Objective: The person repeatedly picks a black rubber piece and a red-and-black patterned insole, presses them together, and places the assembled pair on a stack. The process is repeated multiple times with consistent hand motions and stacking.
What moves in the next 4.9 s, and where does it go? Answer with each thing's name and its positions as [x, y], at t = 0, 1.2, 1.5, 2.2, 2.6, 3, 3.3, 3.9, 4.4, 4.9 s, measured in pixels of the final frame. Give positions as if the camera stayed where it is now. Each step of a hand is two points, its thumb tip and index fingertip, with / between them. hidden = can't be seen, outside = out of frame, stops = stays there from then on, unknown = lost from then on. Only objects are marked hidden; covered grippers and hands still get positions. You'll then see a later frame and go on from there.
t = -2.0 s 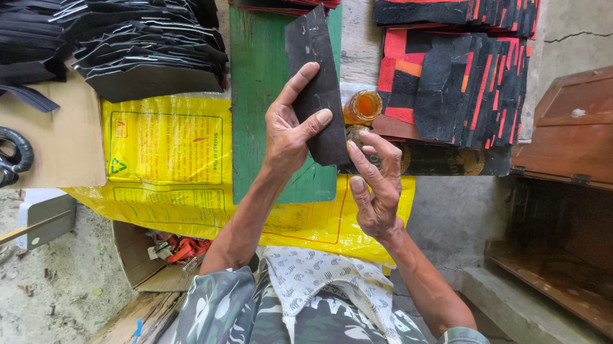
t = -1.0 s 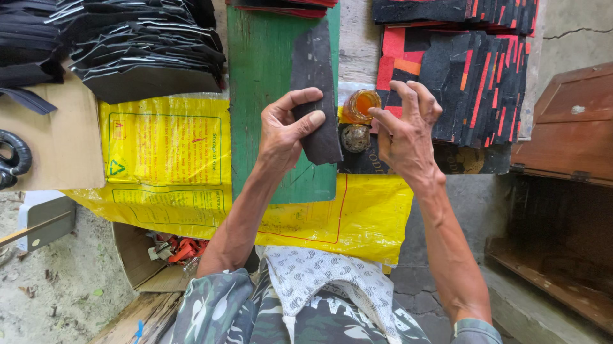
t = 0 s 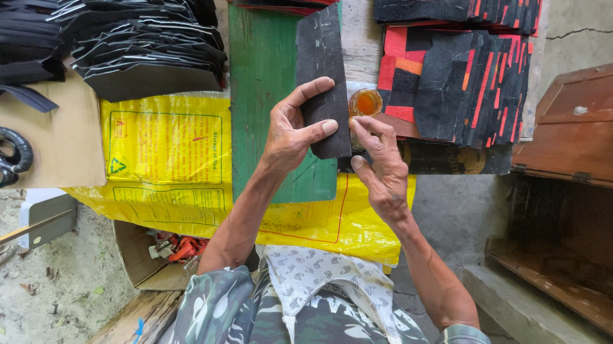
black rubber piece: [323, 82] [351, 117] [365, 125] outside outside outside outside stops
left hand: [334, 128]/[328, 83] [335, 158]/[348, 117] [342, 149]/[361, 122] outside outside outside outside outside outside outside
right hand: [353, 164]/[352, 125] [382, 121]/[371, 99] [483, 86]/[515, 26] [455, 161]/[492, 132] [440, 160]/[470, 134] [439, 162]/[465, 134] [426, 161]/[440, 136] [385, 130]/[375, 117] [378, 127]/[370, 119] [376, 129]/[369, 117]

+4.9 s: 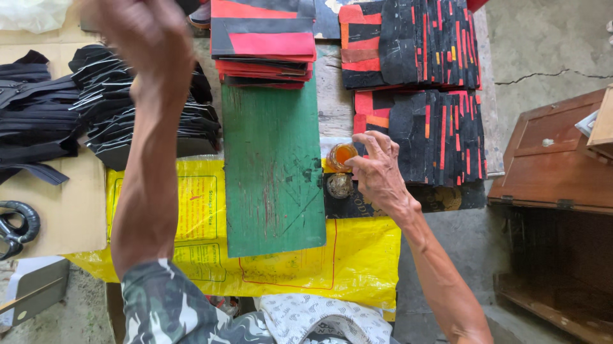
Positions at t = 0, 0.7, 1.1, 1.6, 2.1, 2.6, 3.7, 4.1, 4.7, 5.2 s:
black rubber piece: [398, 40] [398, 40] [400, 41] [391, 31] [336, 142] [334, 185] [320, 191] [318, 196] [316, 197] [308, 199]
red-and-black patterned insole sheet: [260, 72] [255, 169] stops
left hand: outside [372, 80]/[372, 70] [391, 33]/[377, 50] [382, 21]/[386, 28] [345, 124]/[358, 130] [305, 137]/[331, 133] [323, 189]/[328, 178] [328, 194]/[328, 186] [316, 191]/[334, 183] [324, 196]/[326, 187]
right hand: [355, 174]/[347, 164] [395, 163]/[388, 143] [401, 183]/[398, 163] [399, 187]/[395, 168] [423, 150]/[411, 123] [375, 181]/[376, 142] [361, 186]/[361, 157] [357, 188]/[357, 157] [367, 182]/[366, 158] [361, 189]/[374, 155]

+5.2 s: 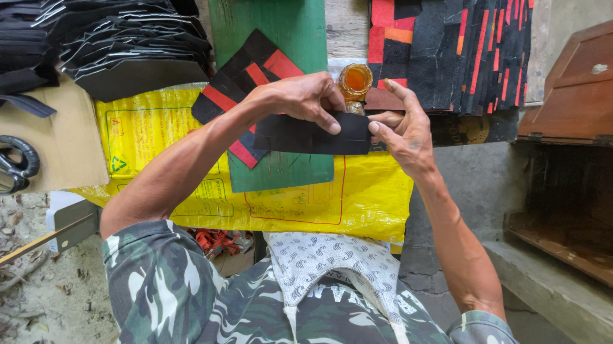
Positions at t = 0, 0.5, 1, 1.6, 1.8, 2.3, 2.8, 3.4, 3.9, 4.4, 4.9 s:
black rubber piece: [312, 134] [263, 105] [262, 108] [261, 107] [261, 107] [261, 105] [258, 111] [358, 26] outside outside outside
left hand: [331, 131]/[334, 121] [273, 90]/[272, 75] [253, 93]/[285, 76] [266, 101]/[304, 74] [252, 66]/[275, 43] [260, 95]/[262, 79] [264, 92]/[263, 79] [331, 20]/outside outside outside outside
right hand: [373, 123]/[392, 81] [378, 128]/[396, 90] [376, 131]/[394, 92] [370, 131]/[387, 92] [374, 131]/[391, 93] [379, 131]/[396, 93] [379, 132]/[396, 94] [393, 128]/[414, 91] [409, 138]/[428, 104] [407, 139]/[424, 108] [406, 137]/[423, 107]

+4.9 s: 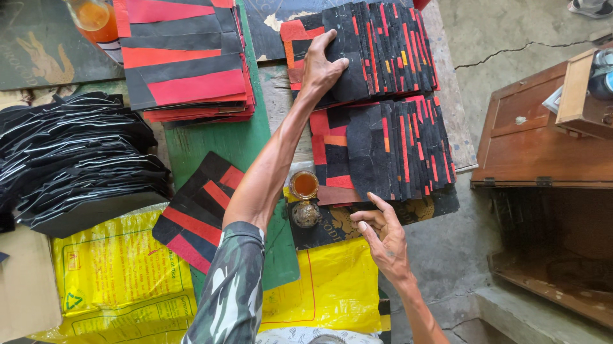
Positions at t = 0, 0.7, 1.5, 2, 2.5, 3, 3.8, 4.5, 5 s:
black rubber piece: [346, 54] [322, 107] stops
red-and-black patterned insole sheet: [211, 213] [211, 213] [225, 215] [216, 226] [267, 244] [274, 273] [277, 272] [272, 263] [264, 248]
left hand: [350, 58]/[335, 21] [203, 192]/[193, 181] [186, 236]/[176, 217] [196, 247]/[203, 205] [243, 269]/[241, 227] [249, 264]/[254, 237] [252, 261]/[257, 234] [248, 255]/[251, 226] [243, 245]/[243, 221]
right hand: [360, 224]/[369, 195] [330, 198]/[314, 189] [323, 196]/[309, 192] [335, 188]/[317, 181] [297, 227]/[335, 178] [311, 232]/[309, 203] [314, 234]/[309, 207] [307, 242]/[300, 213] [303, 254]/[296, 230]

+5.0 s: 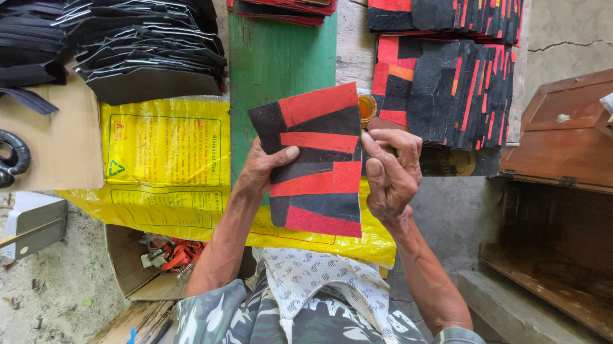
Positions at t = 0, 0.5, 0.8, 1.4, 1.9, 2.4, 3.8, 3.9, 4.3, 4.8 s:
red-and-black patterned insole sheet: [312, 160] [308, 140] [312, 146] [312, 139] [317, 150] [320, 161] [300, 124] [300, 124] [292, 118] [286, 125]
left hand: [295, 150]/[297, 128] [294, 158]/[293, 117] [297, 156]/[296, 120] [296, 151]/[295, 115] [301, 158]/[302, 121] [303, 164]/[306, 127] [288, 139]/[284, 105] [288, 138]/[284, 105] [273, 137]/[273, 102] [267, 146]/[258, 103]
right hand: [370, 159]/[365, 137] [366, 151]/[407, 110] [370, 152]/[371, 120] [372, 160]/[368, 129] [384, 154]/[373, 119] [391, 141]/[379, 103] [360, 169]/[358, 139] [358, 169]/[359, 142] [385, 132]/[379, 119] [373, 128]/[365, 120]

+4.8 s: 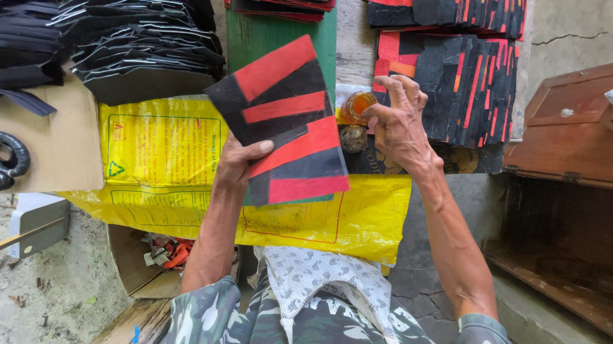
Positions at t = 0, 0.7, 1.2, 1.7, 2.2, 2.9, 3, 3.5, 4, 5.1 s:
red-and-black patterned insole sheet: [285, 124] [289, 112] [286, 121] [291, 117] [298, 109] [293, 107] [291, 106] [290, 103] [285, 99] [280, 92]
left hand: [267, 145]/[258, 102] [278, 139]/[276, 101] [269, 152]/[263, 102] [280, 145]/[278, 102] [285, 138]/[284, 101] [282, 136]/[282, 98] [282, 135]/[281, 97] [281, 133]/[280, 95] [277, 129]/[273, 93] [272, 124]/[268, 89]
right hand: [374, 126]/[366, 118] [374, 128]/[366, 106] [376, 122]/[363, 112] [373, 127]/[363, 118] [367, 144]/[366, 113] [361, 157]/[356, 130] [360, 159]/[355, 134] [357, 168]/[353, 138] [353, 175]/[353, 149] [372, 179]/[353, 146]

